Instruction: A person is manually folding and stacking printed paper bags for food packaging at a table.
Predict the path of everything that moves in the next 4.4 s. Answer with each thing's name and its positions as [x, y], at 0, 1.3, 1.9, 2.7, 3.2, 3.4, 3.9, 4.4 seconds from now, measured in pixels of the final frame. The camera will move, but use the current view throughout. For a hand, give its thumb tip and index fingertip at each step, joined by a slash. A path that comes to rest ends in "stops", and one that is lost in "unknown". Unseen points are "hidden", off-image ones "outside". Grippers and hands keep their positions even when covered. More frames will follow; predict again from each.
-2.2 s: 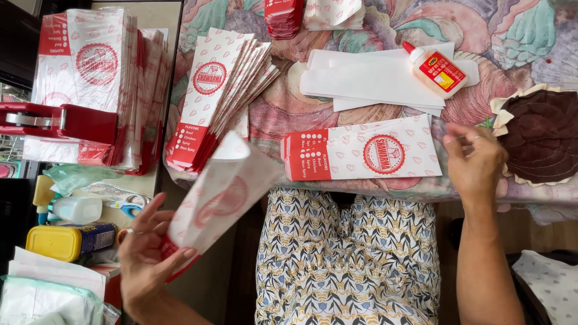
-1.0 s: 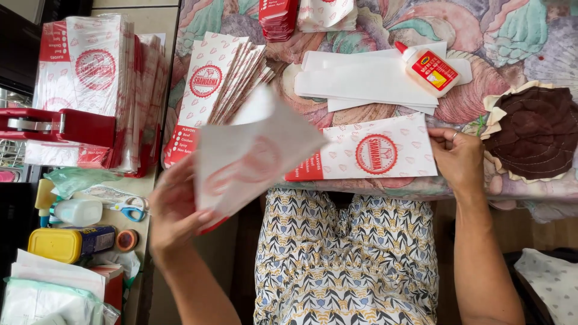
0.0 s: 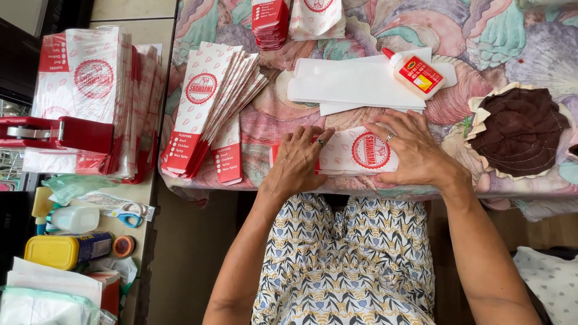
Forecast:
stack of red and white paper bags: [345, 152] [365, 110] [329, 146] [350, 169] [347, 169] [348, 169] [349, 170] [344, 168]
left hand: [319, 178]/[331, 132] [343, 147]/[327, 110] [325, 155]/[332, 131] [337, 177]/[342, 155] [336, 177]/[342, 155] [337, 178]/[342, 155] [339, 179]/[344, 157] [338, 178]/[338, 160]
right hand: [380, 179]/[366, 125] [346, 158]/[372, 122] [354, 181]/[350, 143] [372, 171]/[367, 145] [362, 183]/[361, 159] [359, 183]/[357, 159] [356, 188]/[357, 166] [356, 189]/[353, 162]

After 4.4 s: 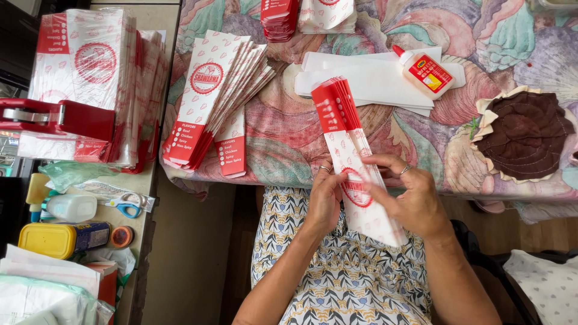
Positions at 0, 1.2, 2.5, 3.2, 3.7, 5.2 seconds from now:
stack of red and white paper bags: [356, 164] [351, 146] [361, 140] stops
bunch of nested shawarma bags: hidden hidden [203, 93] [322, 157] [345, 169] [325, 184]
red and white shawarma bag: hidden hidden hidden hidden [359, 165] [357, 138]
left hand: [344, 175]/[344, 156] [303, 160]/[321, 123] [223, 113]/[190, 110] [290, 192]/[281, 125] [305, 205]/[304, 138] [290, 215]/[284, 163]
right hand: [365, 186]/[364, 159] [389, 173]/[365, 118] [380, 164]/[400, 135] [390, 142]/[394, 122] [397, 157]/[401, 138] [375, 179]/[379, 152]

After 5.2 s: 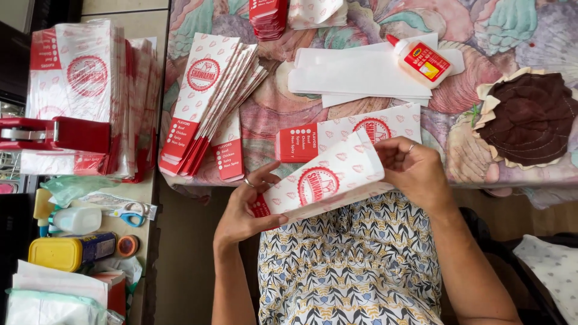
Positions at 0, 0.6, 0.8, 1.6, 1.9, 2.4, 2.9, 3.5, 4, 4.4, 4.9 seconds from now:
bunch of nested shawarma bags: [321, 183] [216, 191] [246, 188] [332, 185] [230, 192] [317, 191] [282, 191] [317, 193] [325, 190] [254, 193] [300, 194]
red and white shawarma bag: hidden hidden hidden [348, 179] [359, 140] [348, 131] [348, 131] hidden hidden hidden hidden
red and white shawarma bag: hidden hidden hidden hidden hidden hidden [359, 166] [354, 135] [354, 135] hidden hidden
red and white shawarma bag: hidden hidden hidden hidden hidden hidden hidden hidden hidden [366, 148] [355, 138]
left hand: [287, 217]/[278, 165] [205, 236]/[169, 186] [232, 234]/[199, 179] [296, 229]/[283, 168] [214, 232]/[188, 184] [283, 225]/[275, 174] [264, 231]/[243, 171] [284, 236]/[270, 174] [293, 230]/[281, 171] [234, 232]/[210, 185] [266, 235]/[249, 180]
right hand: [371, 174]/[374, 147] [430, 126]/[429, 123] [435, 126]/[435, 118] [393, 161]/[390, 151] [432, 132]/[435, 126] [366, 174]/[367, 158] [411, 132]/[416, 123] [368, 172]/[374, 153] [384, 164]/[379, 142] [422, 127]/[432, 116] [382, 160]/[383, 146]

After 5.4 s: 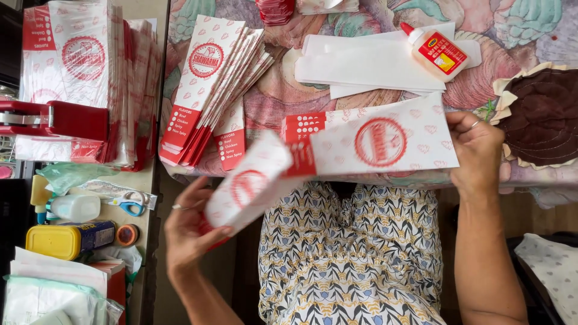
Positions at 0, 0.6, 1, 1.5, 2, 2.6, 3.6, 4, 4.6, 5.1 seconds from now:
bunch of nested shawarma bags: [246, 190] [331, 181] [377, 129] [353, 132] [353, 132] hidden hidden hidden hidden hidden
bunch of nested shawarma bags: hidden hidden hidden [193, 76] [192, 79] [327, 149] [227, 172] [281, 171] [340, 184] [223, 187]
red and white shawarma bag: [366, 144] [361, 129] hidden hidden hidden hidden hidden hidden hidden hidden
red and white shawarma bag: hidden hidden hidden hidden hidden hidden [373, 115] [361, 130] [361, 130] hidden
left hand: [230, 229]/[201, 180] [290, 219]/[281, 161] [260, 173]/[248, 143] [184, 113]/[165, 101] [201, 111]/[168, 87] [275, 185]/[268, 139] [204, 221]/[177, 177] [241, 221]/[227, 174] [287, 227]/[281, 173] [197, 237]/[172, 195]
right hand: [432, 127]/[440, 114] [401, 176]/[392, 145] [458, 117]/[466, 112] [361, 157]/[365, 105] [372, 155]/[379, 98] [419, 121]/[418, 97] [454, 118]/[463, 111] [429, 124]/[433, 115] [404, 156]/[404, 131] [444, 124]/[449, 118]

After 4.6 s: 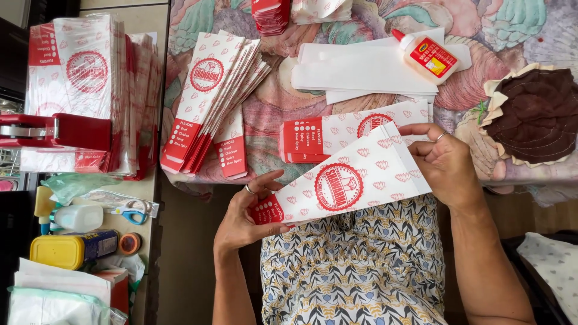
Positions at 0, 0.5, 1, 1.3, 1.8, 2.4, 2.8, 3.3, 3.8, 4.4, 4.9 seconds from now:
bunch of nested shawarma bags: [339, 185] [225, 191] [328, 187] [331, 189] [275, 189] [250, 189] [288, 185] [325, 193] [244, 189] [335, 188] [216, 195]
red and white shawarma bag: hidden hidden hidden [344, 183] [365, 135] hidden hidden hidden hidden hidden hidden
red and white shawarma bag: hidden hidden hidden hidden [299, 175] [368, 134] [363, 128] [363, 128] hidden hidden hidden
red and white shawarma bag: hidden hidden hidden hidden hidden hidden hidden [363, 177] [365, 129] [365, 129] hidden
left hand: [288, 229]/[281, 176] [200, 242]/[175, 201] [278, 237]/[267, 178] [279, 238]/[269, 179] [230, 241]/[215, 191] [218, 240]/[197, 195] [250, 237]/[233, 188] [281, 240]/[269, 183] [218, 247]/[192, 204] [285, 236]/[273, 179] [190, 255]/[159, 214]
right hand: [400, 156]/[399, 132] [438, 125]/[443, 118] [377, 163]/[380, 151] [392, 161]/[388, 137] [421, 127]/[421, 125] [427, 126]/[431, 116] [408, 135]/[411, 128] [402, 156]/[399, 144] [455, 116]/[456, 105] [393, 164]/[387, 143] [430, 124]/[435, 118]

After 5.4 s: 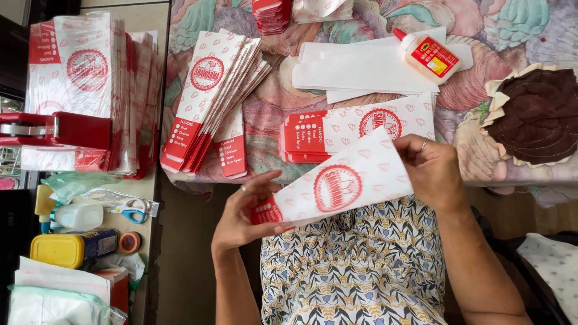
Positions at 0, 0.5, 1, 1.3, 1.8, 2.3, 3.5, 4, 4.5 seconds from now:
bunch of nested shawarma bags: [334, 187] [357, 130] [357, 130] [357, 130] [357, 130] hidden hidden hidden hidden
bunch of nested shawarma bags: hidden [198, 88] [196, 86] [194, 88] [253, 101] [331, 163] [327, 185] [322, 189] [235, 190]
red and white shawarma bag: hidden hidden hidden hidden hidden hidden hidden [342, 180] [366, 133]
left hand: [283, 227]/[279, 176] [208, 161]/[189, 140] [208, 121]/[173, 107] [203, 120]/[169, 96] [226, 159]/[202, 120] [286, 208]/[278, 153] [278, 230]/[272, 173] [274, 236]/[266, 177] [202, 247]/[182, 199]
right hand: [383, 163]/[385, 146] [453, 115]/[457, 97] [335, 147]/[342, 108] [348, 148]/[362, 94] [410, 113]/[394, 95] [396, 142]/[396, 129] [382, 161]/[385, 150] [391, 152]/[387, 143] [447, 120]/[446, 113]

